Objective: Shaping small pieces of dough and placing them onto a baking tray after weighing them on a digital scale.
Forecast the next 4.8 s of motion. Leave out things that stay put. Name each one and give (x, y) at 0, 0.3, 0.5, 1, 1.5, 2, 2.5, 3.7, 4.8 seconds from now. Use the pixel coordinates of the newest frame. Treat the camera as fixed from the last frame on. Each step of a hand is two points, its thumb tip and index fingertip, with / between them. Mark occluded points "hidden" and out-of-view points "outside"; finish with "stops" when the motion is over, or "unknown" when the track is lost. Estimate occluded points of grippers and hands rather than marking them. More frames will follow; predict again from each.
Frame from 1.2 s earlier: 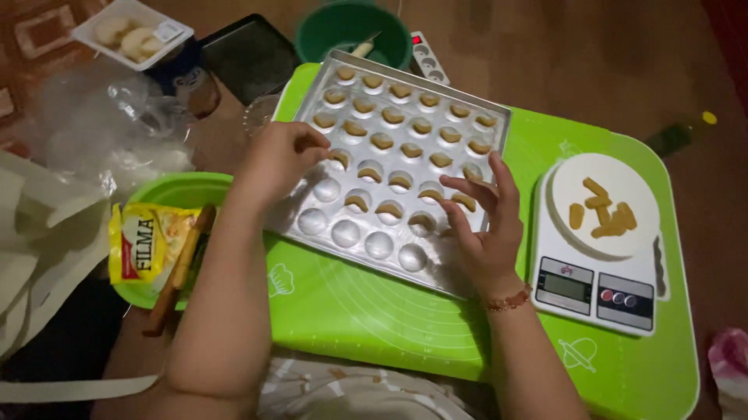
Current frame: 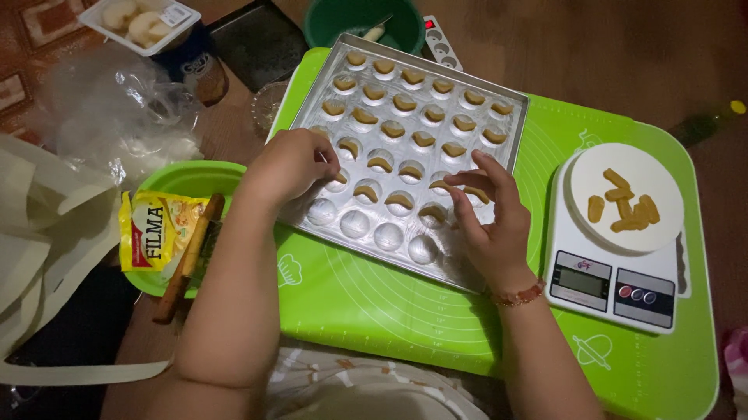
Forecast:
small log of yellow dough: (616, 178) (616, 178) (616, 178) (616, 178) (616, 178) (616, 178) (616, 178) (615, 176) (451, 176)
left hand: (332, 172)/(332, 167) (335, 179)/(342, 166) (329, 185)/(337, 180) (333, 165)/(336, 152) (341, 152)/(340, 136) (348, 150)/(347, 137) (349, 152)/(347, 139) (355, 155)/(353, 140) (412, 174)/(417, 165)
right hand: (453, 193)/(476, 154) (454, 193)/(470, 160) (453, 197)/(466, 164) (563, 171)/(581, 155) (608, 197)/(615, 187) (640, 196)/(636, 202) (636, 197)/(638, 193) (593, 170)/(596, 163) (425, 198)/(442, 158)

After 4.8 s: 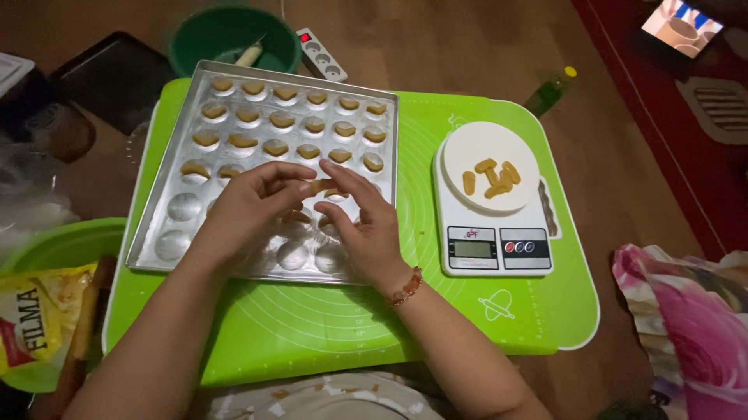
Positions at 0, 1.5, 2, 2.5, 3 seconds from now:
small log of yellow dough: (321, 184) (322, 198) (323, 201) (325, 204) (326, 207)
left hand: (304, 187)/(311, 177) (322, 208)/(325, 182) (328, 224)/(334, 186) (331, 223)/(336, 190) (320, 214)/(331, 196)
right hand: (319, 208)/(325, 167) (327, 210)/(333, 164) (323, 225)/(330, 168) (328, 229)/(335, 170) (320, 227)/(331, 177)

